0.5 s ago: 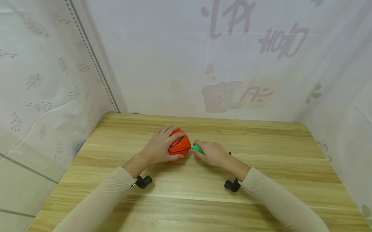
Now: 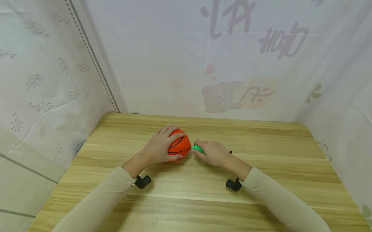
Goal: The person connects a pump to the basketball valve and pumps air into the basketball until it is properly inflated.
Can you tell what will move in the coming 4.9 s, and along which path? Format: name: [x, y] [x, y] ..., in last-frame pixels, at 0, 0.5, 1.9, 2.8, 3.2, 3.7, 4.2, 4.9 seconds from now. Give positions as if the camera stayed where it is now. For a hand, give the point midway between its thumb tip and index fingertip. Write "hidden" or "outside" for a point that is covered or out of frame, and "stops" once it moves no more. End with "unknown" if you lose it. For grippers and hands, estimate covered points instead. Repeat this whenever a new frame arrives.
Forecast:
green hand pump with black handle: [212, 152] [212, 151] [214, 152] [220, 152] [233, 149] [240, 150] stops
right hand: [189, 151] [190, 151] [195, 153] [200, 153] [211, 148] [221, 150] stops

